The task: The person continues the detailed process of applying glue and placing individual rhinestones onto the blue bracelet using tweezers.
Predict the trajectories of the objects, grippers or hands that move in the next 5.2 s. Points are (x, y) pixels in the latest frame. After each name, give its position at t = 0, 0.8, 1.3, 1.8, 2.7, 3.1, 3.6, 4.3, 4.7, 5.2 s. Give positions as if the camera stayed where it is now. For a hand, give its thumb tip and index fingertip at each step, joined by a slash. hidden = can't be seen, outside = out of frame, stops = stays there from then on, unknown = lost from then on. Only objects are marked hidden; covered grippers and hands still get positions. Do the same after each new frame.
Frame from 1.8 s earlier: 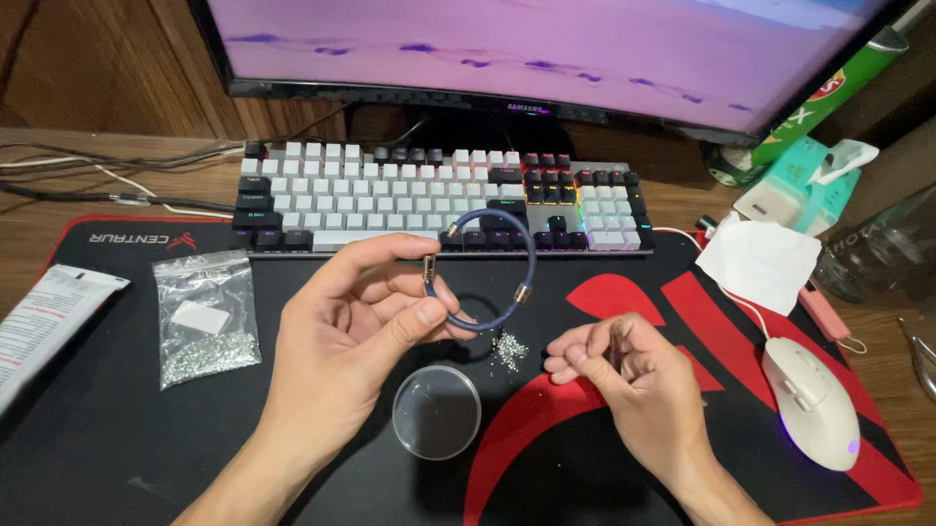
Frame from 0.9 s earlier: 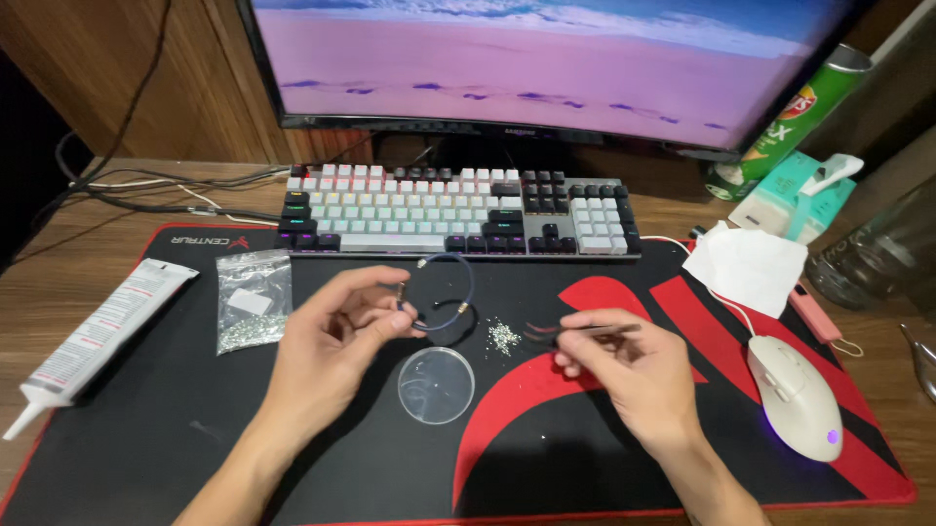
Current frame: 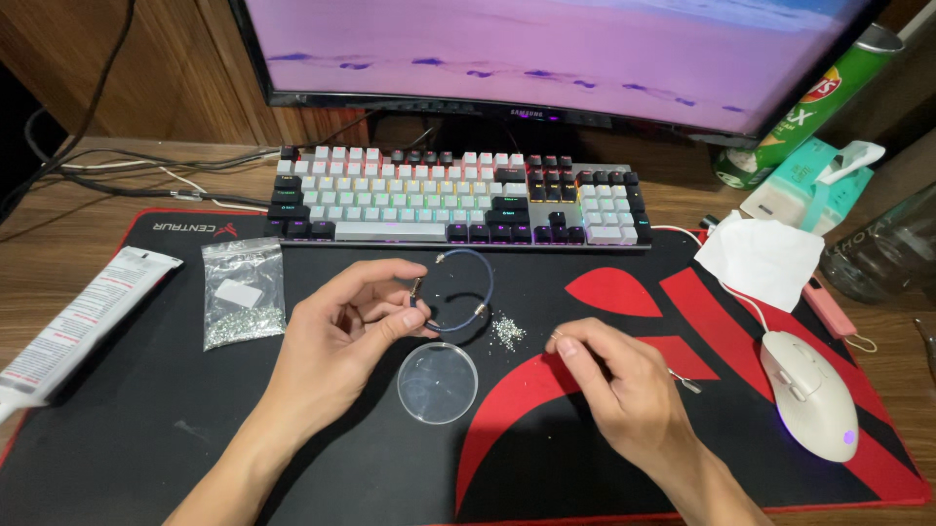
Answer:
metal tweezers: (576, 326) (567, 316) (585, 327) (597, 332) (593, 324) (595, 330) (592, 332) (570, 337) stops
right hand: (567, 342)/(553, 356) (575, 344)/(564, 281) (573, 337)/(567, 304) (582, 331)/(564, 308) (576, 332)/(582, 341) (567, 340)/(570, 344) (567, 341)/(567, 348) (550, 345)/(549, 347) stops

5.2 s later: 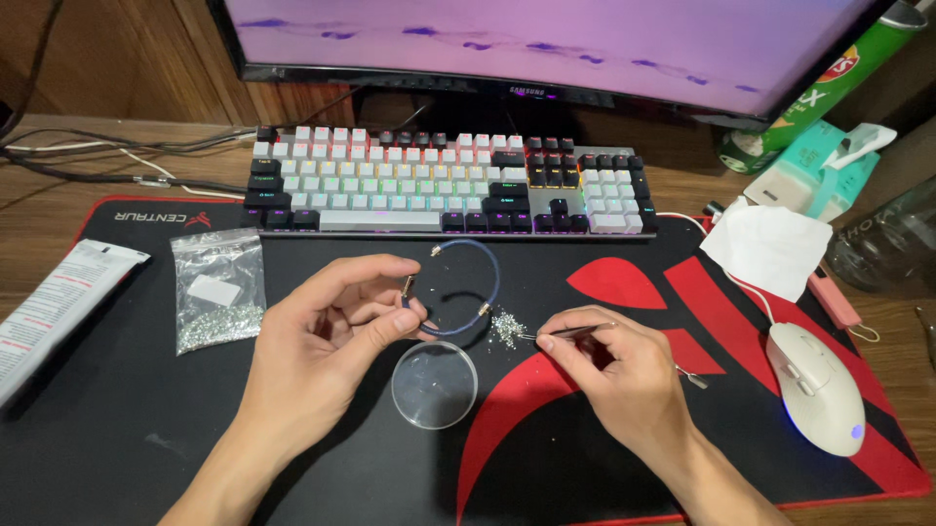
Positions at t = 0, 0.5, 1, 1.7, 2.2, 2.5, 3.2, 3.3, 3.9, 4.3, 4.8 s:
blue bracelet with gold clasp: (452, 286) (443, 280) (379, 233) (387, 235) (389, 237) (390, 237) (430, 261) (453, 282) (470, 311) (480, 324) (480, 325)
metal tweezers: (572, 332) (566, 317) (502, 342) (455, 347) (455, 348) (454, 348) (533, 345) (545, 344) (536, 347) (524, 360) (517, 357)
left hand: (415, 319)/(416, 272) (407, 311)/(407, 263) (351, 271)/(338, 224) (357, 272)/(348, 226) (359, 274)/(351, 228) (362, 275)/(352, 225) (397, 298)/(392, 250) (413, 315)/(418, 262) (425, 332)/(435, 283) (433, 345)/(442, 292) (433, 347)/(442, 292)
right hand: (547, 339)/(547, 344) (512, 311)/(518, 316) (456, 346)/(458, 349) (430, 356)/(432, 356) (430, 359)/(430, 355) (430, 356)/(432, 360) (483, 325)/(487, 323) (492, 317)/(499, 319) (494, 332)/(495, 328) (479, 342)/(481, 334) (467, 344)/(474, 330)

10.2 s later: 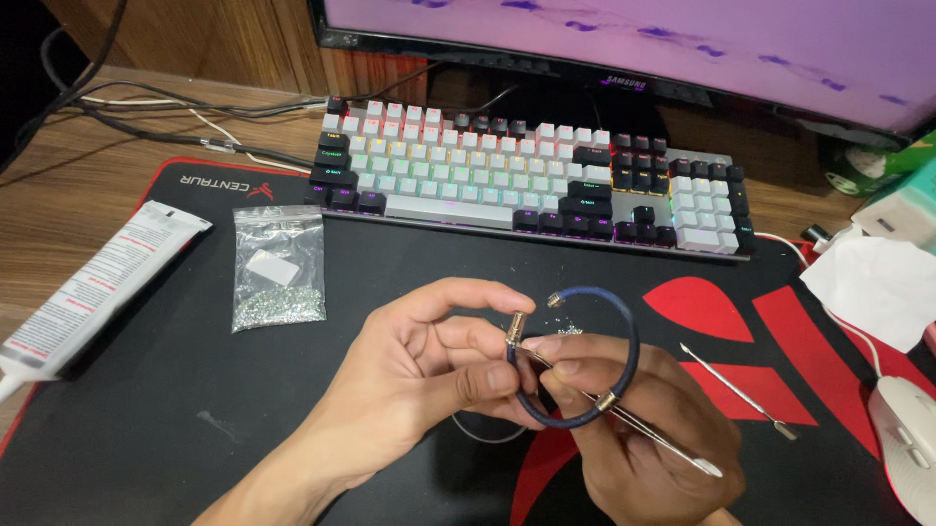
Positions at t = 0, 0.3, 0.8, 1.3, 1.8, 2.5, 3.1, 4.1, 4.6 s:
blue bracelet with gold clasp: (573, 355) (573, 356) (572, 354) (572, 356) (573, 356) (557, 343) (475, 277) (485, 257) (469, 251)
metal tweezers: (620, 412) (621, 413) (620, 408) (620, 409) (620, 412) (683, 314) (653, 344) (621, 364) (689, 322)
left hand: (517, 378)/(531, 310) (516, 378)/(528, 311) (519, 379)/(529, 310) (517, 376)/(530, 311) (516, 376)/(528, 312) (501, 371)/(510, 295) (492, 330)/(473, 264) (486, 317)/(476, 267) (466, 293)/(453, 243)
right hand: (559, 376)/(571, 373) (557, 377)/(571, 372) (560, 374)/(573, 370) (557, 376)/(571, 368) (559, 379)/(573, 375) (619, 302)/(622, 305) (590, 335)/(593, 330) (563, 349)/(547, 365) (648, 322)/(645, 327)

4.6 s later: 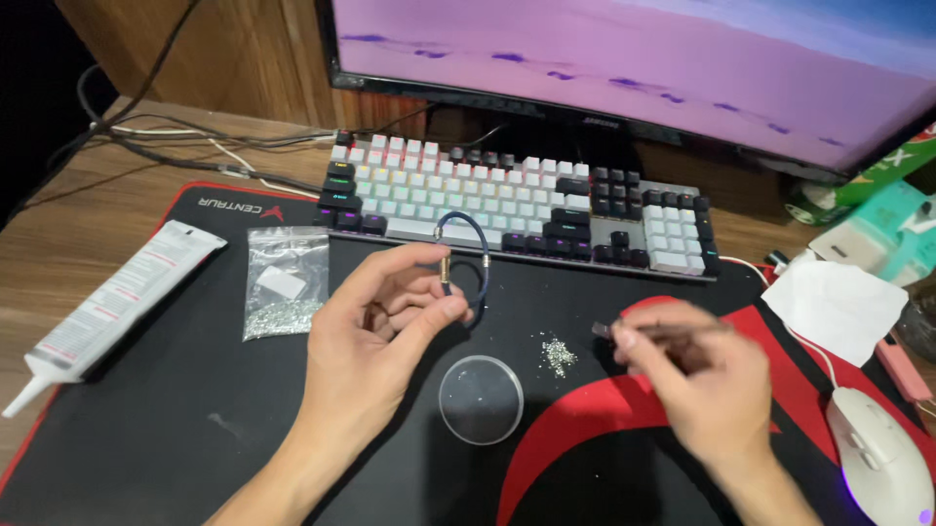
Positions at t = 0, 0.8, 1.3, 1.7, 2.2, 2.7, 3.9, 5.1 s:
blue bracelet with gold clasp: (462, 264) (470, 260) (482, 266) (481, 265) (481, 267) (481, 268) (523, 304) (542, 338)
metal tweezers: (658, 333) (656, 360) (628, 365) (627, 363) (625, 367) (630, 366) (617, 338) (606, 363)
left hand: (460, 302)/(449, 258) (459, 306)/(445, 257) (469, 314)/(458, 264) (467, 311)/(456, 262) (469, 313)/(457, 263) (468, 314)/(457, 264) (481, 340)/(492, 337) (495, 372)/(506, 364)
right hand: (622, 334)/(620, 339) (623, 364)/(625, 374) (600, 367)/(599, 375) (601, 365)/(603, 373) (602, 365)/(602, 376) (602, 368)/(601, 380) (581, 349)/(568, 356) (561, 372)/(554, 372)

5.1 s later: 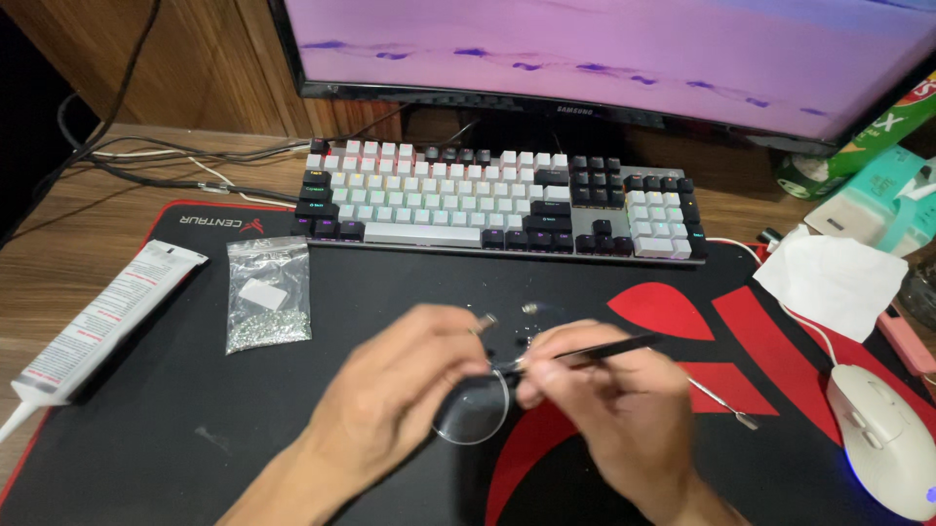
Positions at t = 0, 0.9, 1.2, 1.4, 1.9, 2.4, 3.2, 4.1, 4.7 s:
blue bracelet with gold clasp: (515, 333) (463, 275) (458, 264) (448, 260) (450, 266) (452, 269) (455, 266) (443, 262) (452, 262)
metal tweezers: (585, 354) (610, 356) (608, 357) (608, 355) (609, 354) (607, 355) (573, 324) (624, 358) (623, 365)
left hand: (467, 370)/(481, 361) (441, 319)/(444, 314) (435, 313)/(441, 304) (431, 310)/(442, 299) (438, 313)/(440, 305) (439, 314)/(442, 305) (423, 302)/(384, 304) (427, 301)/(411, 260) (423, 298)/(410, 263)
right hand: (540, 366)/(535, 366) (582, 364)/(581, 369) (582, 363)/(583, 371) (583, 359)/(584, 365) (583, 358)/(584, 366) (582, 358)/(586, 369) (518, 325)/(522, 335) (577, 361)/(578, 360) (596, 373)/(646, 405)

